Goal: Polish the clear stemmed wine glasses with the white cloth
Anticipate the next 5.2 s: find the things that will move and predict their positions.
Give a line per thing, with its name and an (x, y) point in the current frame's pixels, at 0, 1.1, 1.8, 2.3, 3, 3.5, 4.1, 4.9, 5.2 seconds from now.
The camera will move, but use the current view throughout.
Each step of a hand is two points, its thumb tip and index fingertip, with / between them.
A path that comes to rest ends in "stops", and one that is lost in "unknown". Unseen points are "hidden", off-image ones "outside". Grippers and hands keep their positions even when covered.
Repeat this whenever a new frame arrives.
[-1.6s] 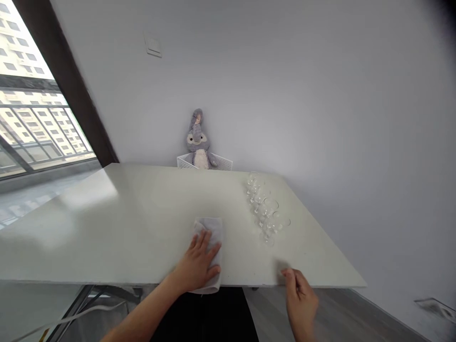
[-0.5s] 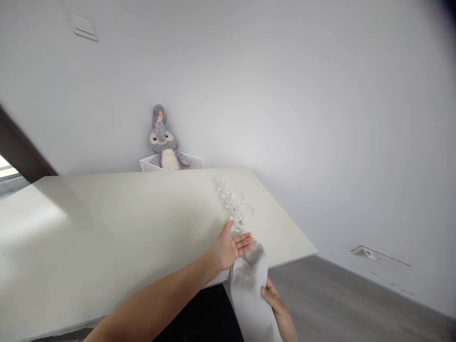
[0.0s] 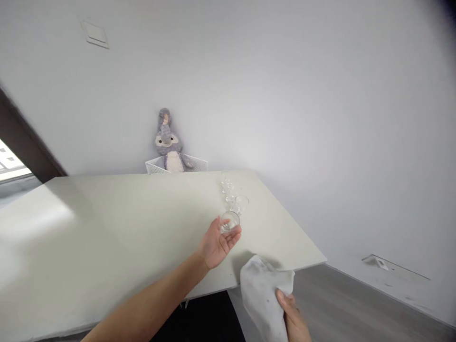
white cloth: (264, 294) (183, 230) (176, 235) (181, 234) (182, 235) (188, 231) (193, 227) (197, 216) (191, 211)
clear stemmed wine glass: (229, 224) (178, 207) (178, 208) (176, 207) (177, 210) (178, 210) (184, 210) (192, 212) (191, 203)
left hand: (220, 217)/(228, 221) (179, 207)/(182, 198) (179, 205)/(185, 200) (181, 206)/(185, 199) (176, 204)/(186, 201) (178, 206)/(184, 202) (180, 214)/(182, 202) (190, 216)/(189, 212) (187, 217)/(190, 205)
right hand: (278, 289)/(269, 283) (183, 220)/(176, 209) (179, 223)/(178, 211) (182, 218)/(181, 211) (180, 220)/(179, 214) (184, 221)/(178, 213) (194, 207)/(193, 208) (205, 198)/(198, 203) (190, 209)/(187, 206)

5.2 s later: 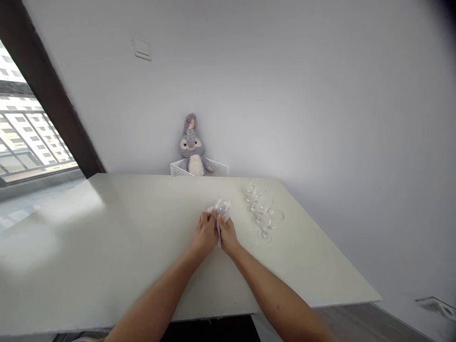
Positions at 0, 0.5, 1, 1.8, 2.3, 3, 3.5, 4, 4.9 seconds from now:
white cloth: (220, 219) (214, 235) (210, 228) (207, 229) (252, 276) (282, 207) (217, 224) (223, 223) (222, 228)
clear stemmed wine glass: (222, 210) (208, 219) (176, 200) (174, 191) stops
clear stemmed wine glass: (271, 221) (271, 221) (271, 221) (271, 221) (271, 221) (229, 214) (210, 211) (217, 216) (215, 213)
left hand: (214, 224)/(217, 211) (214, 215)/(211, 208) (186, 201)/(171, 192) (175, 198)/(160, 193) (243, 217)/(243, 220) (226, 210)/(224, 205) (219, 215)/(212, 203) (218, 213)/(220, 208) (221, 214)/(221, 205)
right hand: (220, 216)/(215, 212) (210, 224)/(206, 228) (213, 229)/(206, 222) (210, 231)/(205, 226) (256, 261)/(251, 266) (272, 214)/(273, 208) (217, 220)/(214, 217) (217, 230)/(216, 229) (224, 223)/(221, 225)

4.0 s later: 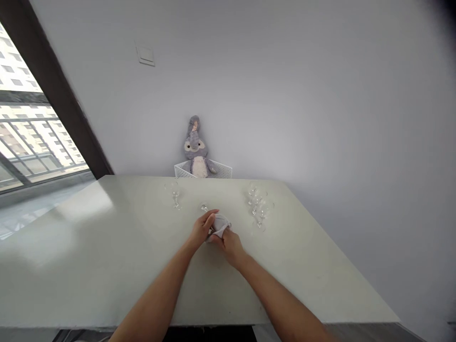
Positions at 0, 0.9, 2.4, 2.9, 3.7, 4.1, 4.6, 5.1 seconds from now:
white cloth: (220, 227) (219, 232) (235, 221) (225, 224) (219, 233) (215, 236) (215, 239) (264, 222)
clear stemmed wine glass: (214, 219) (212, 217) (232, 226) (231, 212) (190, 208) (165, 205) stops
left hand: (215, 216)/(219, 212) (218, 218)/(219, 208) (222, 228)/(226, 218) (219, 230)/(222, 213) (198, 210)/(185, 202) (173, 207)/(157, 200) (174, 205)/(157, 195) (235, 218)/(237, 217)
right hand: (213, 234)/(214, 233) (221, 227)/(218, 229) (240, 210)/(234, 215) (222, 223)/(217, 222) (224, 239)/(221, 238) (221, 242)/(218, 242) (216, 245)/(216, 247) (277, 212)/(257, 215)

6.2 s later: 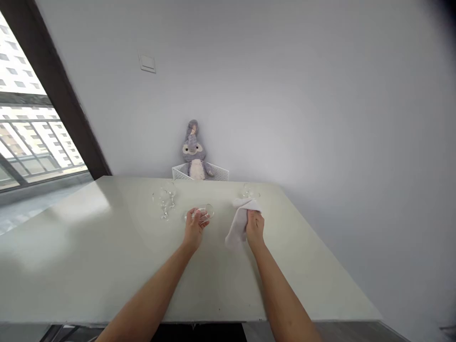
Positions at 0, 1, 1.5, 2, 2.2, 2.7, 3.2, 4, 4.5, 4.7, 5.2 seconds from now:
white cloth: (240, 220) (213, 238) (217, 237) (215, 233) (216, 229) (213, 237) (217, 234) (214, 235) (220, 233) stops
clear stemmed wine glass: (200, 216) (206, 221) (209, 222) (210, 221) (208, 222) (208, 219) (211, 218) (210, 220) (214, 220) (210, 220) (209, 227)
left hand: (198, 211)/(198, 210) (211, 223)/(206, 215) (213, 223)/(214, 213) (206, 217)/(211, 212) (206, 217)/(211, 211) (212, 223)/(212, 208) (214, 223)/(214, 211) (212, 222)/(212, 212) (216, 229)/(216, 212) (211, 221)/(212, 213) (202, 234)/(204, 224)
right hand: (250, 209)/(241, 213) (212, 230)/(209, 225) (222, 218)/(220, 222) (217, 226)/(215, 229) (218, 225)/(213, 219) (222, 219)/(215, 223) (223, 218)/(218, 223) (220, 219)/(217, 226) (225, 215)/(224, 224) (212, 227)/(215, 228) (217, 228)/(216, 231)

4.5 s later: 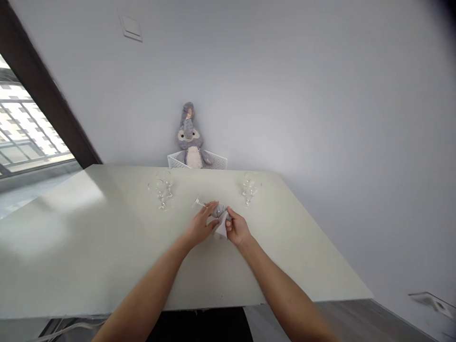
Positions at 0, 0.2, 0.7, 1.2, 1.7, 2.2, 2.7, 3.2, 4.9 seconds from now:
white cloth: (222, 223) (219, 220) (222, 221) (229, 239) (206, 242) (200, 254) (198, 240) (259, 228) hidden
clear stemmed wine glass: (214, 210) (210, 210) (210, 218) (191, 243) (204, 257) (202, 242) (149, 232) (147, 209) (147, 209)
clear stemmed wine glass: (251, 191) (251, 191) (251, 191) (251, 191) (251, 191) (251, 191) (251, 191) (251, 191) (218, 207)
left hand: (217, 219)/(216, 203) (212, 212)/(212, 203) (203, 225)/(205, 215) (181, 266)/(185, 264) (195, 276)/(193, 252) (196, 270)/(190, 244) (159, 228)/(144, 216) (155, 217)/(127, 207) (209, 206)/(215, 204)
right hand: (227, 205)/(225, 214) (213, 218)/(216, 218) (219, 220)/(217, 222) (217, 279)/(214, 252) (223, 243)/(212, 243) (197, 258)/(195, 252) (204, 252)/(199, 253) (264, 232)/(270, 241) unknown

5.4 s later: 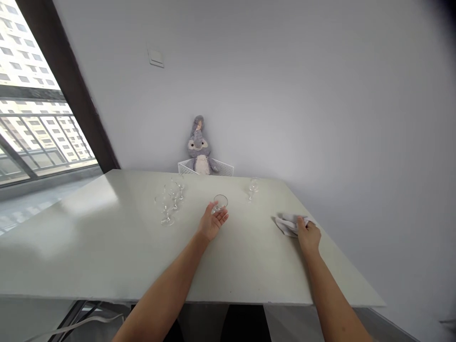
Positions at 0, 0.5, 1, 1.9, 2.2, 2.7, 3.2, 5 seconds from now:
white cloth: (289, 224) (287, 223) (291, 226) (223, 221) (219, 226) (224, 223) (222, 222) (230, 205)
clear stemmed wine glass: (219, 205) (222, 205) (224, 208) (216, 210) (214, 213) (216, 211) (215, 210) (209, 206)
left hand: (211, 203)/(218, 203) (214, 203)/(219, 203) (215, 204)/(220, 204) (222, 209)/(222, 201) (214, 203)/(219, 204) (218, 207)/(218, 202) (217, 206)/(219, 204) (203, 217)/(203, 217)
right hand: (300, 217)/(299, 229) (296, 217)/(299, 230) (302, 218)/(304, 229) (229, 208)/(228, 212) (217, 222)/(219, 225) (230, 208)/(226, 215) (227, 213)/(224, 216) (226, 216)/(226, 214)

